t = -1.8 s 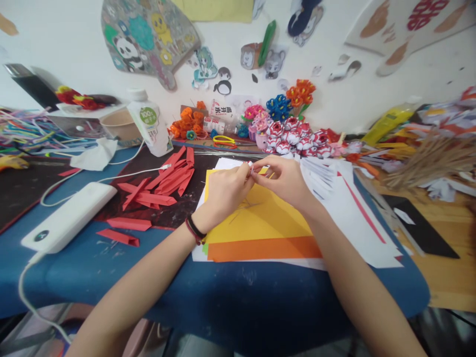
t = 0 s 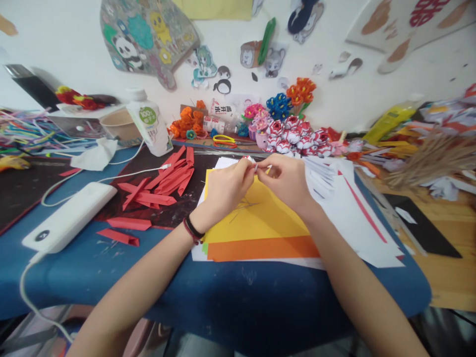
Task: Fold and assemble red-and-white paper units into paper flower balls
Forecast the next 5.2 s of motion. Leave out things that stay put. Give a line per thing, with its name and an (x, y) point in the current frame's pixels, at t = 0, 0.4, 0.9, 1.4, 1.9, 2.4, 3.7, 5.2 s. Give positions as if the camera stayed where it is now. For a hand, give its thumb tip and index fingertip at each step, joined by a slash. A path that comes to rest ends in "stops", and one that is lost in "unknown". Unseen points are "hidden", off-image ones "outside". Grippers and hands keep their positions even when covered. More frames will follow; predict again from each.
red-and-white paper flower ball: (252, 165) (247, 162) (251, 166) (252, 168) (251, 169) (254, 170) (256, 174) (259, 172)
left hand: (251, 169)/(248, 170) (245, 172)/(246, 175) (248, 177)/(248, 181) (246, 179)/(250, 181) (248, 181)/(251, 181) (253, 175)/(248, 178) (249, 170)/(248, 174) (255, 168)/(247, 175)
right hand: (260, 170)/(255, 172) (257, 169)/(257, 178) (264, 175)/(259, 183) (268, 180)/(258, 184) (265, 178)/(258, 183) (265, 174)/(260, 177) (250, 175)/(254, 177) (261, 161)/(263, 163)

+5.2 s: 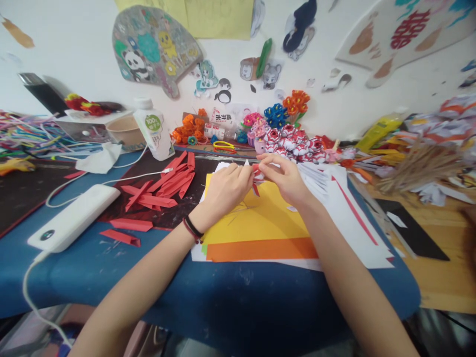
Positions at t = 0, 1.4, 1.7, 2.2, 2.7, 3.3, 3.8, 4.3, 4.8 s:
red-and-white paper flower ball: (257, 177) (255, 172) (255, 172) (257, 172) (257, 172) (257, 168) (260, 166) (261, 168) (261, 176)
left hand: (253, 173)/(246, 179) (249, 172)/(246, 181) (250, 174)/(247, 180) (253, 175)/(248, 180) (252, 174)/(249, 181) (251, 172)/(247, 177) (250, 170)/(250, 170) (251, 164)/(246, 169) (257, 169)/(256, 166)
right hand: (259, 167)/(261, 168) (260, 164)/(258, 169) (258, 164)/(257, 167) (259, 167)/(265, 171) (262, 164)/(265, 166) (268, 156)/(263, 155) (269, 155)/(259, 155) (263, 162)/(256, 158) (259, 171)/(252, 172)

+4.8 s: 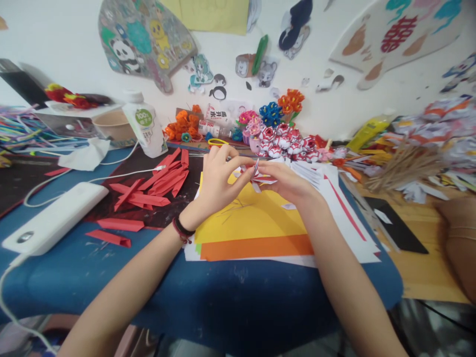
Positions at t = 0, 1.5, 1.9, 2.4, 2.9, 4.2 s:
red-and-white paper flower ball: (257, 174) (249, 172) (245, 166) (246, 175) stops
left hand: (252, 167)/(252, 163) (244, 170)/(242, 175) (241, 173)/(243, 174) (242, 177)/(241, 184) (241, 178)/(240, 183) (236, 175)/(239, 178)
right hand: (254, 169)/(247, 170) (252, 169)/(249, 171) (251, 175)/(252, 183) (250, 179)/(247, 186) (250, 179)/(247, 183) (248, 179)/(248, 179)

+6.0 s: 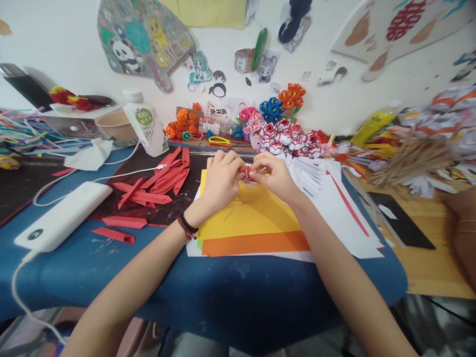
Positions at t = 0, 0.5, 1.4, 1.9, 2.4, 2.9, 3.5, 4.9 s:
red-and-white paper flower ball: (247, 174) (247, 174) (255, 167) (254, 160) (244, 174) (249, 170) (248, 175) (255, 169)
left hand: (240, 171)/(243, 174) (239, 170)/(242, 173) (248, 166)/(249, 171) (242, 168)/(234, 173) (234, 164)/(231, 168) (235, 167)/(231, 173) (236, 165)/(232, 173) (246, 169)/(233, 180)
right hand: (245, 173)/(251, 174) (246, 173)/(251, 171) (257, 156)/(246, 155) (249, 161)/(256, 148) (243, 174)/(243, 158) (239, 176)/(242, 165) (243, 168)/(239, 162) (258, 154)/(247, 150)

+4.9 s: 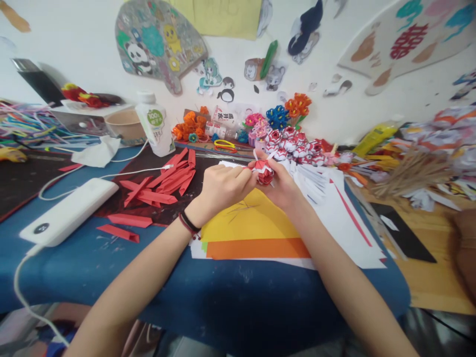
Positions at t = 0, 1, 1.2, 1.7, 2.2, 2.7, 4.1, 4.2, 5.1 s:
red-and-white paper flower ball: (263, 174) (249, 174) (250, 176) (250, 176) (250, 175) (250, 175) (252, 174) (252, 176) (258, 183)
left hand: (255, 173)/(240, 184) (248, 172)/(248, 170) (252, 177)/(253, 172) (250, 174)/(254, 172) (246, 170)/(250, 175) (249, 176)/(253, 175) (247, 170)/(250, 173) (247, 171)/(250, 176) (255, 177)/(253, 177)
right hand: (266, 159)/(255, 155) (247, 180)/(247, 169) (247, 178)/(245, 172) (254, 173)/(251, 172) (252, 175)/(251, 178) (255, 173)/(251, 178) (257, 172)/(254, 178) (256, 174)/(255, 181) (265, 172)/(263, 177)

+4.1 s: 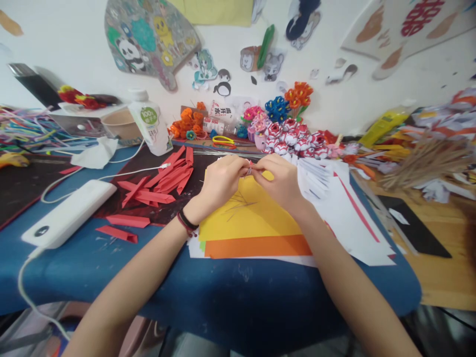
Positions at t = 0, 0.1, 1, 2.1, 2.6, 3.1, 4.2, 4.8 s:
red-and-white paper flower ball: (249, 171) (249, 172) (256, 180) (255, 176) (252, 180) (247, 178) (261, 166) (246, 167)
left hand: (244, 166)/(248, 169) (244, 167)/(248, 172) (253, 173)/(250, 173) (250, 172)/(249, 172) (257, 175)/(253, 176) (248, 173)/(248, 174) (245, 161)/(240, 164) (229, 158)/(228, 166)
right hand: (254, 168)/(251, 175) (254, 170)/(253, 178) (263, 167)/(261, 172) (254, 161)/(258, 170) (253, 166)/(258, 176) (249, 169)/(254, 178) (252, 168)/(256, 149) (241, 176)/(249, 158)

